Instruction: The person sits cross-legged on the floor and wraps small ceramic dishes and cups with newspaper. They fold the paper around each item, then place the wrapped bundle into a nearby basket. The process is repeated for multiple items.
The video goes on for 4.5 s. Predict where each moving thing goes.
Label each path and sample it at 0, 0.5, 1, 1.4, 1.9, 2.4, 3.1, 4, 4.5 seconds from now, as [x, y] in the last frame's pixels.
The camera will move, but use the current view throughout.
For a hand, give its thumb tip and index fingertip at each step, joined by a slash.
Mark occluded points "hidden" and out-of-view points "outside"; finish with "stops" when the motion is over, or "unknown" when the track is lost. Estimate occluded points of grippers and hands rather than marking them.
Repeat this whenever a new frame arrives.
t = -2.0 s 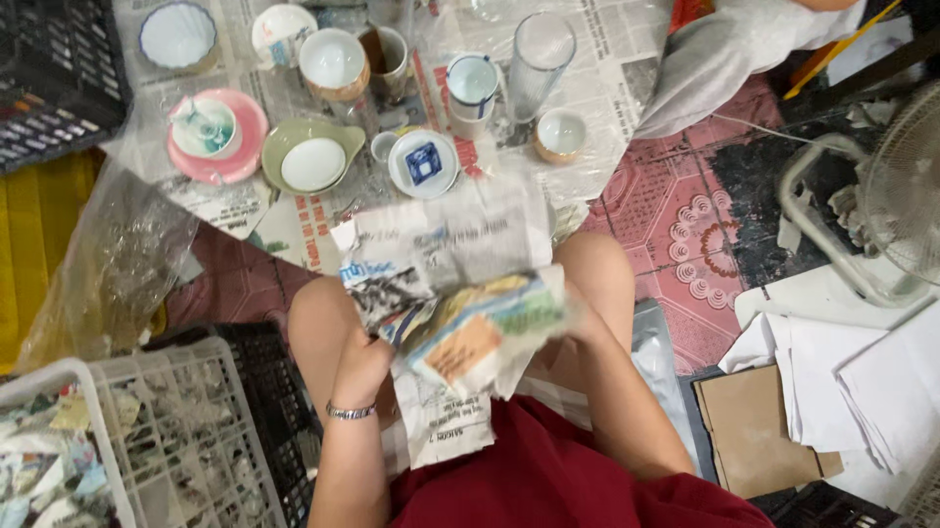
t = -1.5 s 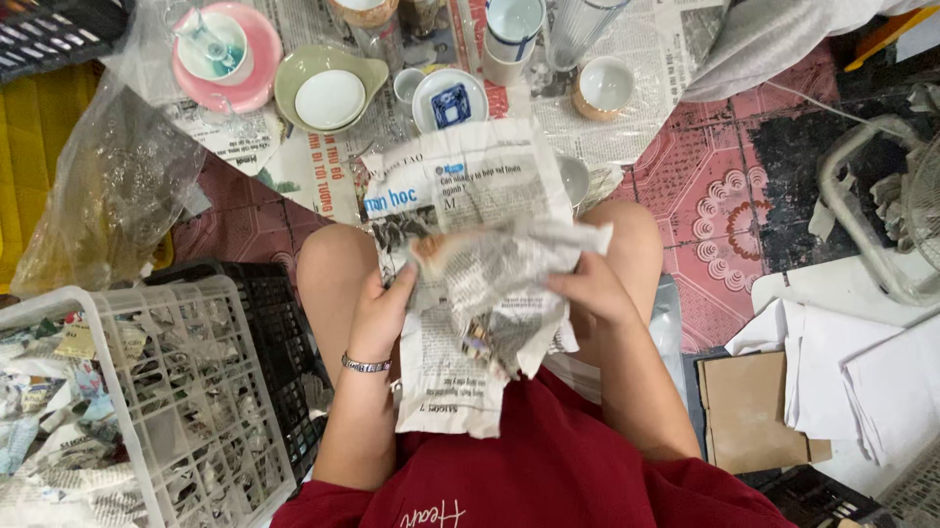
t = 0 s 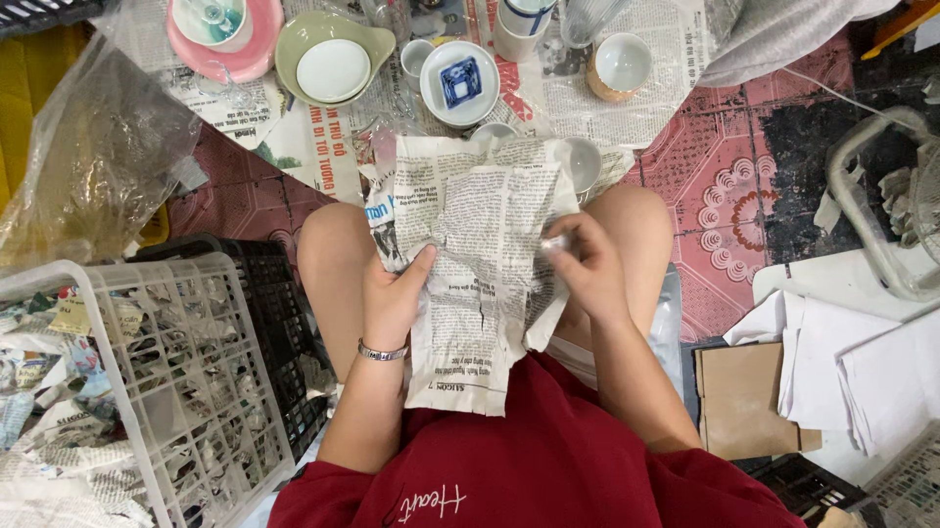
crumpled newspaper sheets with black text: [473, 264] [479, 263] [491, 269] [492, 262] [489, 263] [493, 251] [499, 282] [493, 262] [497, 259]
left hand: [431, 251]/[428, 235] [437, 260]/[439, 253] [435, 255]/[452, 253] [446, 255]/[465, 254] [489, 282]/[488, 254] [484, 274]/[480, 247] [426, 277]/[430, 251] [430, 261]/[436, 249] [442, 278]/[435, 241]
right hand: [548, 248]/[552, 232] [541, 252]/[539, 242] [573, 227]/[572, 212] [530, 241]/[586, 185] [499, 253]/[555, 186] [509, 245]/[541, 188] [547, 229]/[505, 217] [560, 246]/[553, 221] [558, 266]/[547, 227]

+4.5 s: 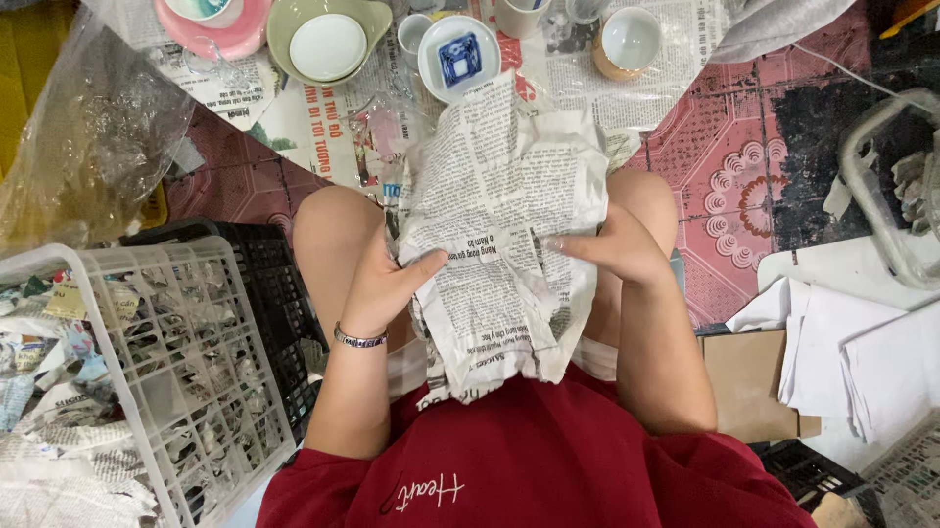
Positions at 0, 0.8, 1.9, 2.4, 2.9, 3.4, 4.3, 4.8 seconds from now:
crumpled newspaper sheets with black text: [496, 238] [518, 280] [487, 325] [478, 312] [480, 327] [551, 141] hidden hidden
left hand: [439, 257]/[433, 219] [442, 280]/[450, 233] [485, 279]/[494, 266] [471, 269]/[480, 246] [463, 263]/[497, 255] [395, 163]/[418, 125] outside outside
right hand: [559, 244]/[549, 204] [577, 251]/[572, 220] [498, 296]/[484, 239] [504, 284]/[496, 266] [508, 307]/[498, 272] [612, 137]/[621, 131] unknown

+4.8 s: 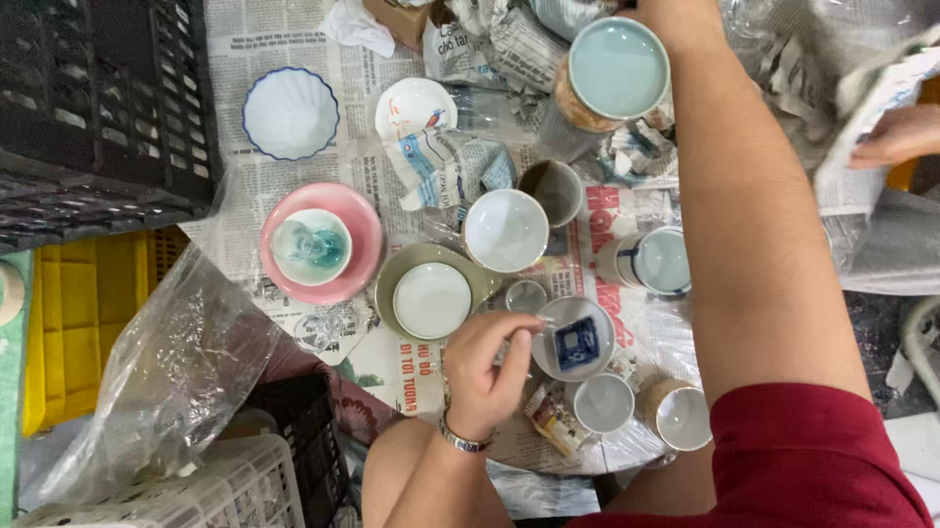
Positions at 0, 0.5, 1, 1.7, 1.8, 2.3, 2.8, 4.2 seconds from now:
newspaper wrapping with light blue print: hidden [697, 97] [572, 384] [601, 385] [605, 386] [594, 390] [603, 416] [560, 372]
left hand: [524, 330]/[533, 323] [502, 350]/[506, 309] [568, 428]/[541, 339] [601, 416]/[574, 340] [596, 417]/[570, 343] [604, 418]/[568, 351] [578, 410]/[571, 349] [528, 397]/[489, 337]
right hand: [609, 18]/[619, 17] [703, 118]/[736, 81] [610, 433]/[637, 369] [658, 352]/[657, 347] [671, 346]/[657, 330] [610, 407]/[617, 383] [652, 444]/[661, 428] [694, 365]/[658, 358]

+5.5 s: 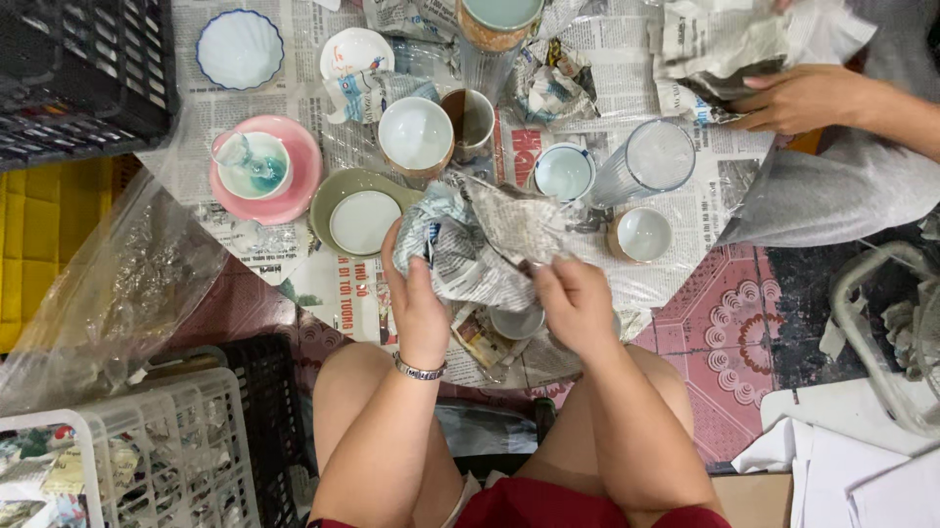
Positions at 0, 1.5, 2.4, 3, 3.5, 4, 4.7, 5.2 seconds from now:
newspaper wrapping with light blue print: [477, 242] [510, 242] [462, 236] [467, 229] [522, 260] [535, 226] [485, 277] [548, 290]
left hand: [416, 255]/[402, 221] [439, 287]/[442, 243] [375, 250]/[381, 230] [381, 244]/[391, 220] [428, 253]/[434, 238] [411, 265]/[444, 229] [438, 290]/[391, 211] [531, 346]/[518, 271]
right hand: [538, 266]/[538, 272] [530, 290]/[523, 280] [691, 234]/[681, 235] [669, 230]/[693, 203] [587, 312]/[619, 236] [602, 259]/[600, 254] [594, 285]/[589, 257] [600, 247]/[589, 262]

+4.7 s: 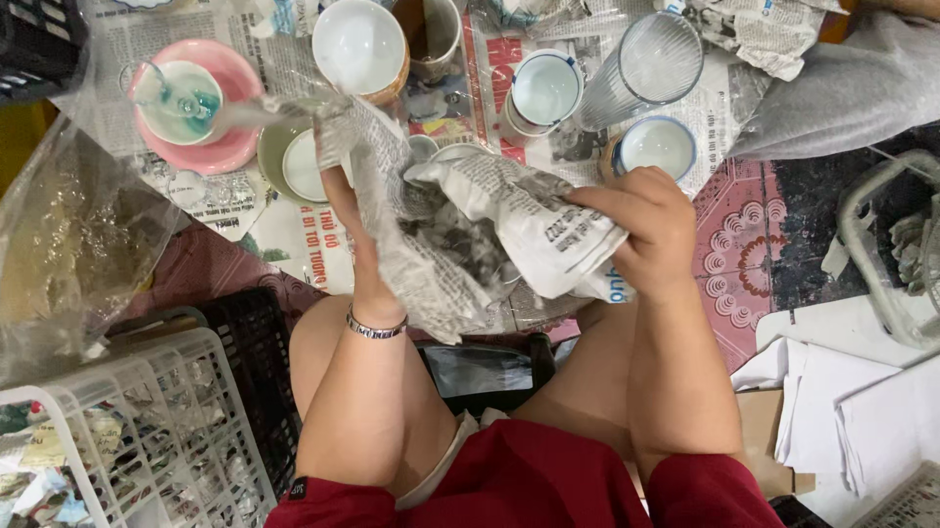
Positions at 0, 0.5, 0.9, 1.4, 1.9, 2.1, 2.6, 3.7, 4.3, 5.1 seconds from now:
newspaper wrapping with light blue print: [463, 220] [535, 232] [535, 209] [547, 207] [562, 194] [570, 196] [567, 188] [566, 177] [542, 212] [548, 202]
left hand: [409, 236]/[352, 147] [516, 294]/[498, 211] [539, 272]/[540, 197] [441, 211]/[426, 185] [482, 238]/[487, 212] [459, 223]/[453, 216] [459, 231]/[471, 191] [429, 208]/[412, 200] [464, 232]/[440, 239] [396, 186]/[398, 196]
right hand: [586, 225]/[579, 193] [593, 183]/[581, 201] [605, 169]/[583, 193] [624, 173]/[617, 154] [622, 165]/[621, 153] [655, 168]/[666, 144] [667, 177]/[676, 141] [668, 160]/[677, 143] [653, 165]/[650, 156] [677, 155]/[676, 141]

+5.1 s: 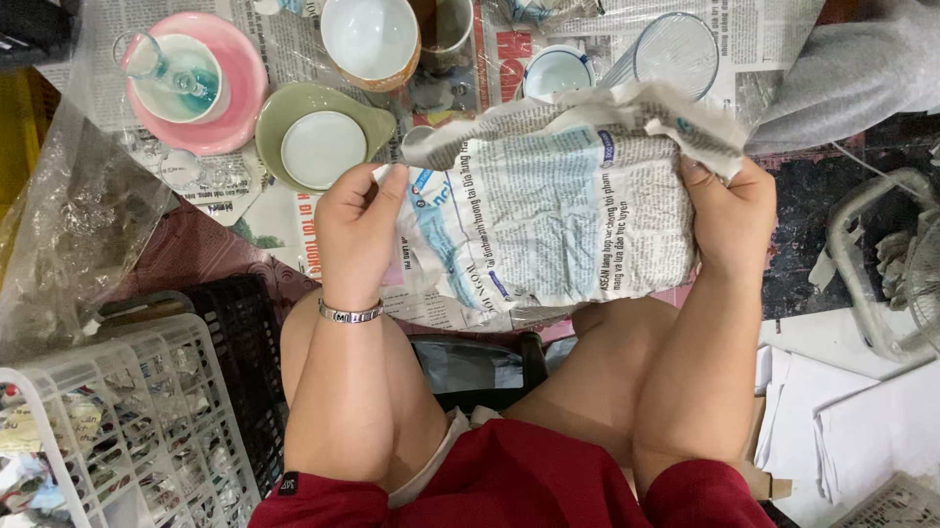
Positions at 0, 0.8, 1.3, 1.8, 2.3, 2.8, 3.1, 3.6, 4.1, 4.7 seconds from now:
newspaper wrapping with light blue print: [555, 198] [572, 195] [570, 268] [514, 337] [453, 376] [439, 371] [440, 366] [456, 357] [457, 368] [437, 353]
left hand: [402, 172]/[403, 183] [451, 207]/[451, 155] [515, 277]/[478, 153] [446, 328]/[456, 299] [392, 373]/[372, 317] [390, 392]/[358, 325] [376, 393]/[294, 345] [377, 383]/[355, 328] [387, 383]/[380, 366] [376, 379]/[380, 352]
right hand: [687, 158]/[687, 143] [696, 154]/[694, 145] [645, 222]/[638, 208] [656, 386]/[707, 259] [514, 362]/[497, 311] [516, 332]/[504, 299] [499, 340]/[494, 313] [515, 345]/[519, 307] [509, 344]/[506, 311] [509, 328]/[505, 310]

